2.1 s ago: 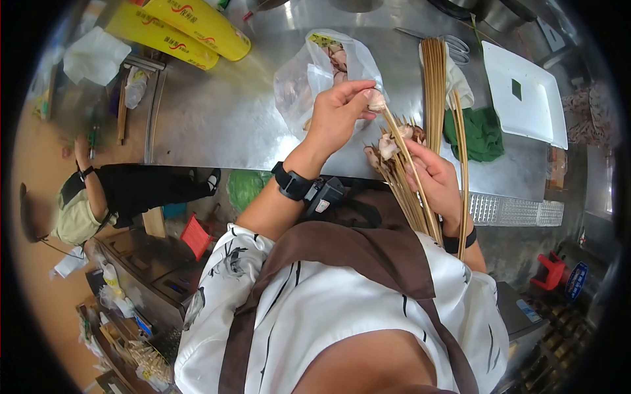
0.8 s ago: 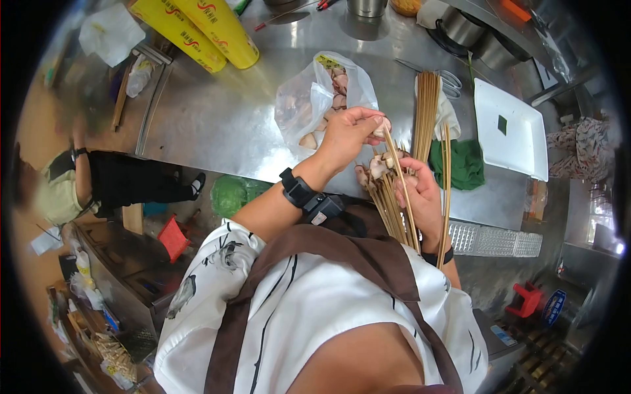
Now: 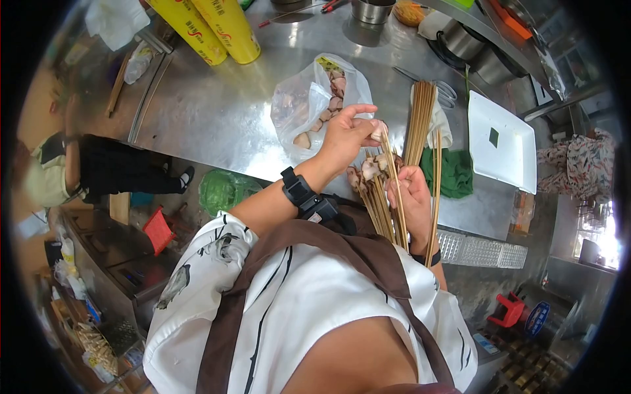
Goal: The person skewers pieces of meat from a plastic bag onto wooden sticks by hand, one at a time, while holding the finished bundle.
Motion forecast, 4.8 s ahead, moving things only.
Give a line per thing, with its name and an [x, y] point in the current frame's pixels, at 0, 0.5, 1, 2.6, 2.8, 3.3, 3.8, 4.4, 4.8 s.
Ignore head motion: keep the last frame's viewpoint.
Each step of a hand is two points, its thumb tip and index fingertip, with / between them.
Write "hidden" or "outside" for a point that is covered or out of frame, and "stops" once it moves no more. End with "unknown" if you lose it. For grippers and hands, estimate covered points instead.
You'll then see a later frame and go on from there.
pale meat piece: [379, 131] [382, 131] [382, 129] [386, 152] [386, 153] [381, 157] hidden hidden hidden
wooden skewer: [396, 189] [399, 189] [398, 188] [397, 199] [397, 200] [394, 202] hidden hidden hidden
wooden skewer: hidden hidden hidden hidden hidden hidden [398, 183] [418, 191] [414, 192]
bundle of meat skewers: [378, 196] [378, 197] [380, 197] [378, 203] [378, 204] [381, 202] [387, 207] [385, 220] [382, 218]
small bunch of bare skewers: [437, 195] [436, 195] [435, 194] [435, 195] [435, 196] [434, 194] [433, 201] [429, 208] [425, 207]
left hand: [376, 121]/[378, 115] [378, 124]/[382, 119] [378, 122]/[382, 118] [383, 137]/[389, 141] [385, 142]/[390, 146] [381, 144]/[383, 147] [390, 140]/[391, 126] [426, 147]/[429, 142] [421, 148]/[419, 134]
right hand: [395, 179]/[399, 178] [396, 179]/[401, 178] [397, 177]/[401, 178] [396, 178]/[399, 176] [395, 178]/[399, 176] [400, 174]/[397, 168] [405, 172]/[398, 165] [381, 186]/[376, 180] [381, 187]/[378, 179]

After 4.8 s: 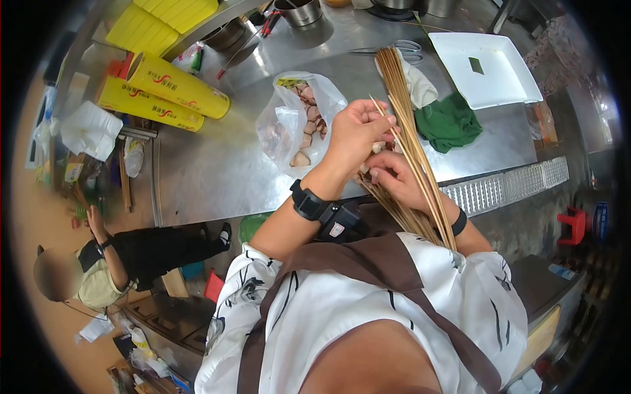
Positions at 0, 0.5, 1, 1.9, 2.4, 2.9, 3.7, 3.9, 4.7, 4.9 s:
pale meat piece: [300, 160] [300, 160] [300, 160] [301, 160] [305, 141] [330, 135] [340, 121] stops
wooden skewer: [408, 164] [388, 172] [393, 177] [381, 176] [385, 181] [386, 179] [383, 176] stops
bundle of meat skewers: [389, 202] [383, 190] [383, 192] [373, 188] [373, 189] [378, 192] stops
small bunch of bare skewers: [427, 172] [436, 162] [429, 157] stops
left hand: [392, 118]/[386, 105] [361, 129]/[351, 109] [357, 126]/[357, 113] [298, 164]/[294, 156] [300, 138]/[304, 127] [334, 141]/[325, 119] [329, 118]/[335, 113] [330, 118]/[335, 112] unknown
right hand: [376, 173]/[370, 167] [389, 155]/[382, 157] [381, 160]/[374, 148] [373, 172]/[366, 149] [373, 173]/[364, 150] [377, 173]/[369, 148] [378, 174]/[368, 150] [378, 172]/[368, 149] stops

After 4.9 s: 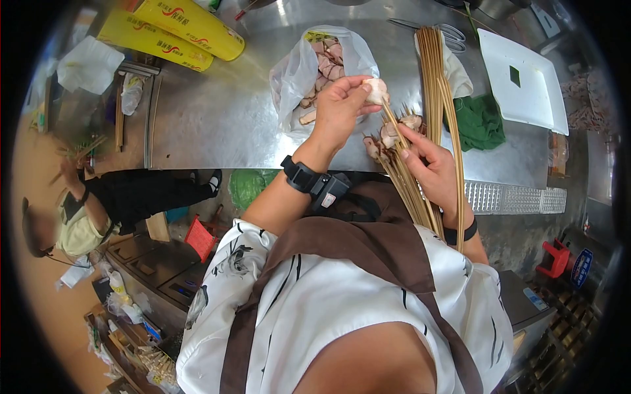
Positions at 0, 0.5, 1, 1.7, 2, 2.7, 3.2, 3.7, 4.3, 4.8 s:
pale meat piece: [376, 92] [388, 96] [382, 93] [387, 92] [389, 95] [391, 95] [392, 98] [398, 113] [394, 122] hidden
wooden skewer: [411, 161] [414, 162] [414, 159] [415, 161] [416, 161] [418, 162] [417, 164] [418, 177] [415, 182] hidden
bundle of meat skewers: [401, 174] [403, 174] [403, 171] [404, 171] [404, 171] [404, 173] [403, 174] [404, 179] [403, 181] [414, 184]
small bunch of bare skewers: [456, 160] [459, 159] [461, 157] [462, 157] [461, 157] [461, 160] [460, 161] [459, 162] [460, 162] [452, 173]
left hand: [367, 84]/[374, 80] [382, 96]/[385, 88] [374, 88]/[373, 77] [379, 86]/[385, 84] [381, 90]/[386, 89] [379, 89]/[385, 84] [384, 99]/[382, 93] [390, 112]/[386, 107] [394, 117]/[386, 113] [416, 107]/[413, 96]
right hand: [406, 154]/[402, 128] [407, 152]/[404, 126] [407, 152]/[402, 125] [407, 153]/[402, 124] [408, 151]/[402, 124] [408, 151]/[405, 126] [408, 151]/[408, 133] [408, 151]/[415, 147] [412, 152]/[416, 134] [391, 178]/[388, 169]

